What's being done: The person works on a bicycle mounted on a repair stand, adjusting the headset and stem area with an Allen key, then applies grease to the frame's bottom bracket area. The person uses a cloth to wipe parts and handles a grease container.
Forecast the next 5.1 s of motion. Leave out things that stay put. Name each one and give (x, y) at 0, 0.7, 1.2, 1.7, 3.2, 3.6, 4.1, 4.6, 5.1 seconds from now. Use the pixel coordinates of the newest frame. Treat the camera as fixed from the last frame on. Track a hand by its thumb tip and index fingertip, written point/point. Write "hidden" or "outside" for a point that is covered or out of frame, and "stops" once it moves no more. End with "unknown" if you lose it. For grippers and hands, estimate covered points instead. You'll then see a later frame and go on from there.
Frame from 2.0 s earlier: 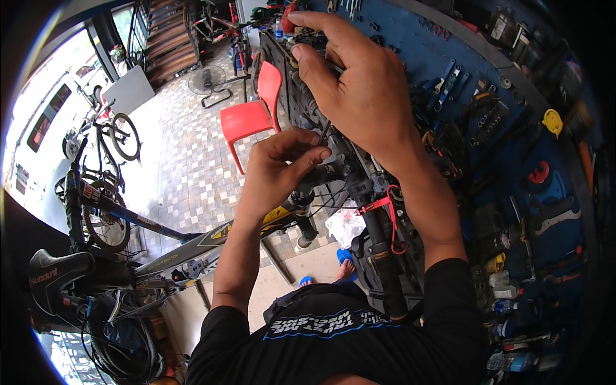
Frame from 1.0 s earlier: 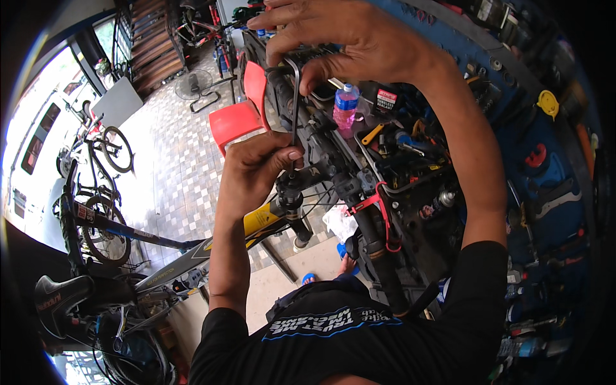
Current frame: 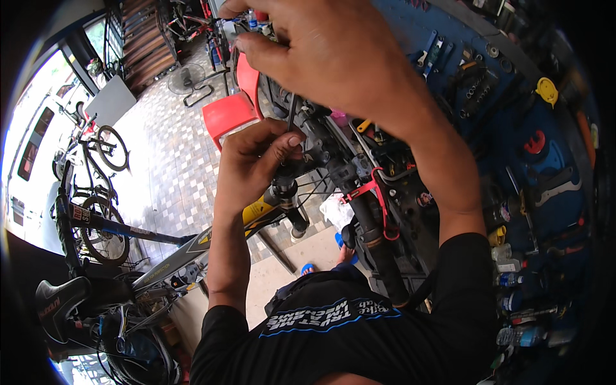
L-shaped Allen key: (292, 112) (302, 90) (317, 88) (305, 103) (292, 89) (317, 111) (308, 92) (276, 83) (306, 101)
left hand: (293, 136)/(299, 140) (295, 132)/(301, 143) (299, 133)/(305, 144) (298, 136)/(306, 145) (292, 135)/(302, 143) (312, 133)/(313, 130) (300, 132)/(303, 137) (283, 121)/(297, 120) (300, 128)/(310, 128)
right hand: (244, 46)/(248, 23) (302, 91)/(297, 43) (321, 62)/(306, 19) (273, 44)/(257, 17) (270, 104)/(249, 81) (259, 67)/(248, 37) (307, 93)/(254, 37) (293, 112)/(281, 63) (281, 85)/(281, 56)

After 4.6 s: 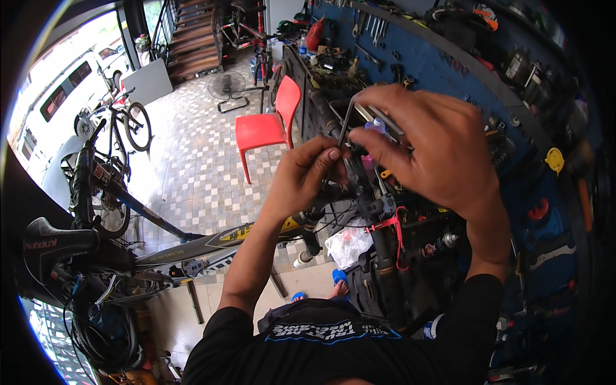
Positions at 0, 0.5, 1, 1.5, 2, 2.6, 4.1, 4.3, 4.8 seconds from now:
L-shaped Allen key: (346, 120) (366, 142) (363, 142) (360, 135) (356, 137) (357, 141) (361, 141) (359, 139) (363, 145)
left hand: (338, 152)/(347, 154) (351, 162)/(357, 164) (346, 164)/(351, 164) (342, 157)/(348, 163) (336, 155)/(344, 164) (339, 158)/(347, 168) (345, 166)/(350, 167) stops
right hand: (363, 148)/(366, 109) (359, 125)/(361, 101) (380, 132)/(363, 90) (379, 122)/(383, 100) (406, 136)/(380, 118) (341, 90)/(338, 74) (386, 111)/(385, 110) (399, 133)/(364, 114) (335, 90)/(351, 79)

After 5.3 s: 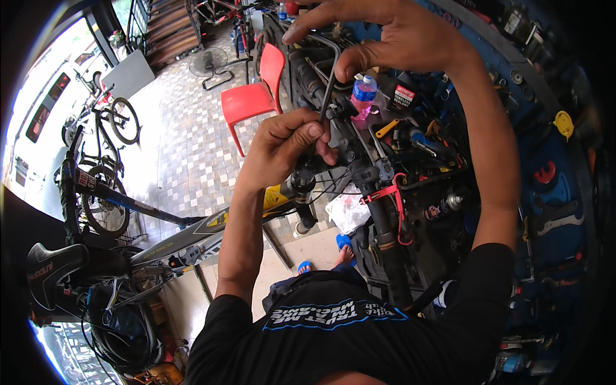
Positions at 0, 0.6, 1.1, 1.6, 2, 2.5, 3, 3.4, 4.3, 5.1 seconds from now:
L-shaped Allen key: (330, 85) (334, 88) (330, 89) (321, 86) (335, 105) (316, 82) (324, 95) (332, 99) (315, 105) (311, 127)
left hand: (316, 126)/(324, 140) (316, 128)/(323, 143) (317, 123)/(327, 134) (315, 123)/(326, 136) (320, 129)/(325, 145) (307, 125)/(315, 146) (309, 125)/(322, 141) (316, 123)/(325, 140) (299, 233)/(290, 217) (313, 214)/(313, 214)
right hand: (338, 83)/(291, 41) (348, 84)/(294, 33) (333, 70)/(361, 45) (395, 84)/(350, 71) (304, 29)/(312, 14) (322, 71)/(275, 48) (323, 84)/(335, 44) (323, 75)/(396, 80) (364, 43)/(328, 49) (387, 73)/(358, 70)

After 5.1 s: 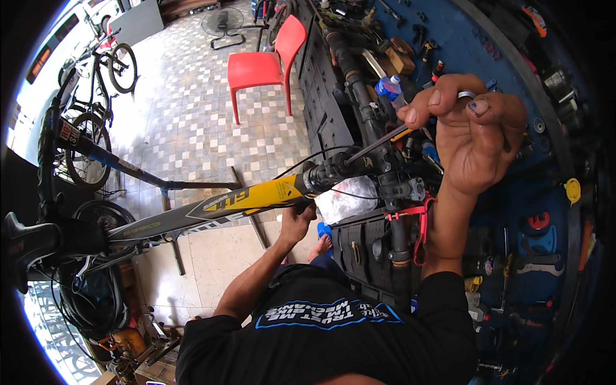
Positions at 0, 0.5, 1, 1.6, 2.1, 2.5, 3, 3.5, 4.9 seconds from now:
L-shaped Allen key: (387, 138) (387, 141) (395, 142) (510, 161) (497, 208) (503, 216) (462, 315) (423, 334) hidden
grey and yellow bicycle frame: (197, 210) (197, 210) (197, 210) (197, 210) (197, 210) (197, 210) (197, 210) (197, 210) (182, 213)
left hand: (312, 205)/(312, 205) (313, 204)/(315, 203) (315, 202)/(316, 202) (322, 193)/(326, 199) (324, 192)/(326, 197) (326, 192)/(326, 196) (327, 195)/(327, 200) (328, 190)/(327, 195) (108, 254)/(95, 250)
right hand: (483, 114)/(475, 107) (472, 112)/(461, 90) (473, 116)/(458, 93) unknown

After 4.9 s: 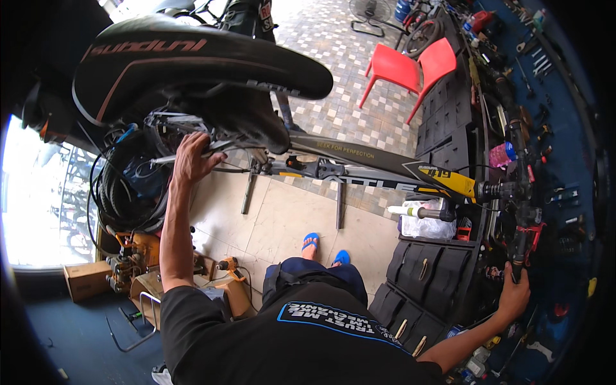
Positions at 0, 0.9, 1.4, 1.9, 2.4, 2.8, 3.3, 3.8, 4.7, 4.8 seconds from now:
L-shaped Allen key: hidden hidden hidden (423, 16) hidden hidden hidden (324, 38) (342, 191) (342, 202)
grey and yellow bicycle frame: (380, 160) (375, 79) (341, 24) outside outside outside stops
blue and black bike repair stand: (285, 108) (292, 66) (253, 32) (226, 20) (242, 36) (235, 38) (223, 36) stops
left hand: (225, 156)/(207, 145) (239, 113)/(213, 119) (227, 84)/(210, 82) (228, 52)/(210, 58) (238, 23)/(224, 37) (237, 16)/(223, 32) (250, 28)/(229, 26) (379, 141)/(380, 152) (348, 185)/(343, 185) (345, 199)/(341, 197)
right hand: (509, 264)/(519, 267) (513, 142)/(524, 149) (456, 32)/(469, 40) outside outside outside outside (326, 42)/(317, 42) (347, 207)/(342, 209) (345, 219)/(341, 221)

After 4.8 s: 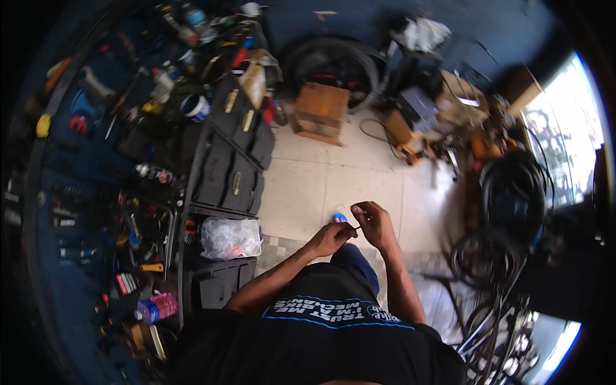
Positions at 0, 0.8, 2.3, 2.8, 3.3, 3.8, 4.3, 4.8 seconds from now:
L-shaped Allen key: (355, 228) (181, 160) hidden hidden hidden hidden hidden hidden
blue and white grease tub: (194, 108) (194, 108) (184, 112) (340, 170) (438, 246) (456, 303) (466, 321) (470, 329)
left hand: (352, 233)/(353, 235) (189, 169)/(185, 165) (262, 153)/(259, 165) (373, 198)/(335, 209) (472, 249)/(448, 273) (491, 301)/(467, 323) (493, 318)/(474, 336) (492, 327)/(474, 340)
right hand: (353, 210)/(354, 209) (272, 132)/(268, 128) (193, 118)/(165, 114) (347, 148)/(312, 190) (422, 209)/(435, 251) (439, 266)/(448, 296) (460, 298)/(459, 308) (472, 326)/(467, 325)

